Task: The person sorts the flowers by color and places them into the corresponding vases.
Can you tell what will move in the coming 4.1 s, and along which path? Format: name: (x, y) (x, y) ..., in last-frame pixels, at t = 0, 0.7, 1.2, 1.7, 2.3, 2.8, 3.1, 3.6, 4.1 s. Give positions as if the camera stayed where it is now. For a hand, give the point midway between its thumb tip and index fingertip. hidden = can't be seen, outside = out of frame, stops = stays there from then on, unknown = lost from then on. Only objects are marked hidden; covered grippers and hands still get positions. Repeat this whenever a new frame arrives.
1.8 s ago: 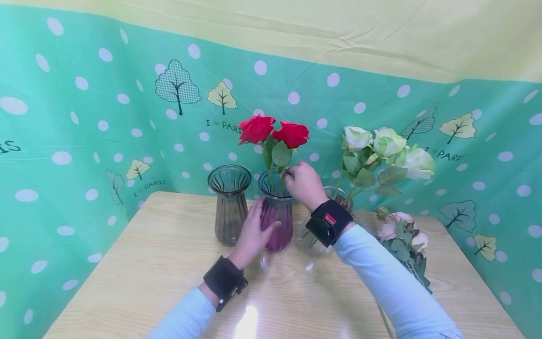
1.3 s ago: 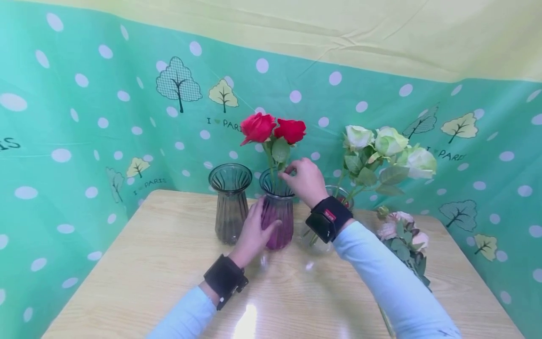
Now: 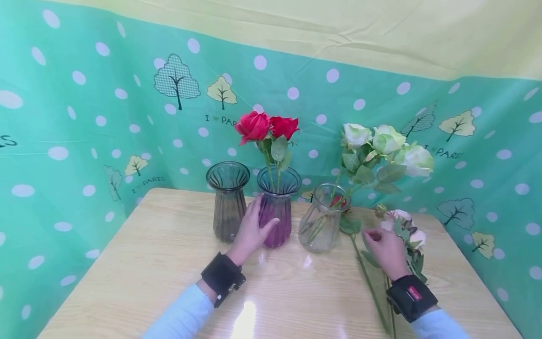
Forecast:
red rose: (354, 239) (354, 238) (354, 237) (375, 233) (421, 209) (423, 192) (414, 175) (391, 150) (354, 139)
right hand: (364, 234) (357, 252) (353, 252) (353, 242) (389, 206) (386, 186) (376, 175) (353, 155) (320, 151)

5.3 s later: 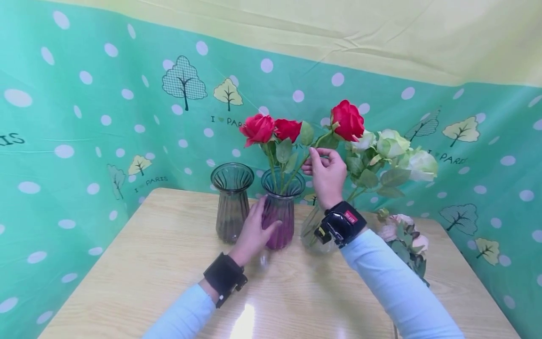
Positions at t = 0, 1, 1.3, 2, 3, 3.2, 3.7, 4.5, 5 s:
red rose: (320, 141) (307, 153) stops
pink multi-bloom flower stem: (404, 250) (404, 250) (404, 250) (404, 250) (404, 250) (408, 257) (409, 257) (412, 250) (427, 228)
right hand: (309, 148) (303, 158) (309, 168) (373, 207) (425, 297) (424, 304) (430, 302) (416, 291) (399, 261)

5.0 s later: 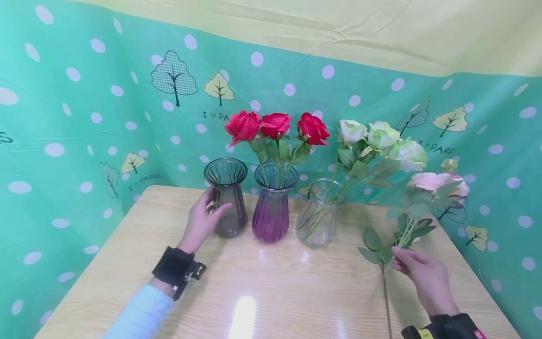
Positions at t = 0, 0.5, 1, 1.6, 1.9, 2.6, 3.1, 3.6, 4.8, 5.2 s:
pink multi-bloom flower stem: (415, 217) (424, 196) (389, 148) (322, 135) (291, 139) (275, 149) (259, 156) (245, 164) stops
right hand: (391, 250) (356, 219) (299, 168) (256, 162) (244, 170) (242, 166) (241, 180) (245, 197) (382, 220) (395, 266)

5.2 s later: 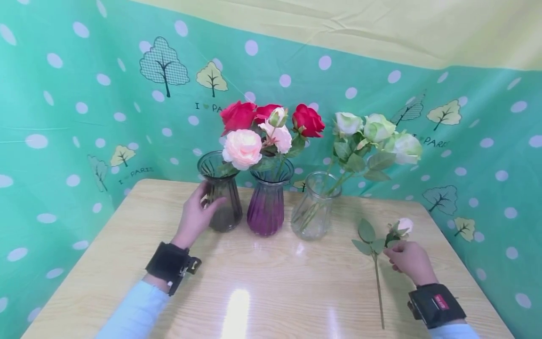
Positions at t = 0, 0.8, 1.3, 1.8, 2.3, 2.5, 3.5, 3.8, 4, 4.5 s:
single pale pink rose: (376, 251) (375, 251) (376, 251) (374, 245) (361, 204) (354, 186) (277, 172) (259, 174) (255, 179) (253, 180)
right hand: (388, 258) (374, 266) (373, 265) (368, 252) (338, 207) (319, 181) (233, 165) (223, 172) (226, 180) unknown

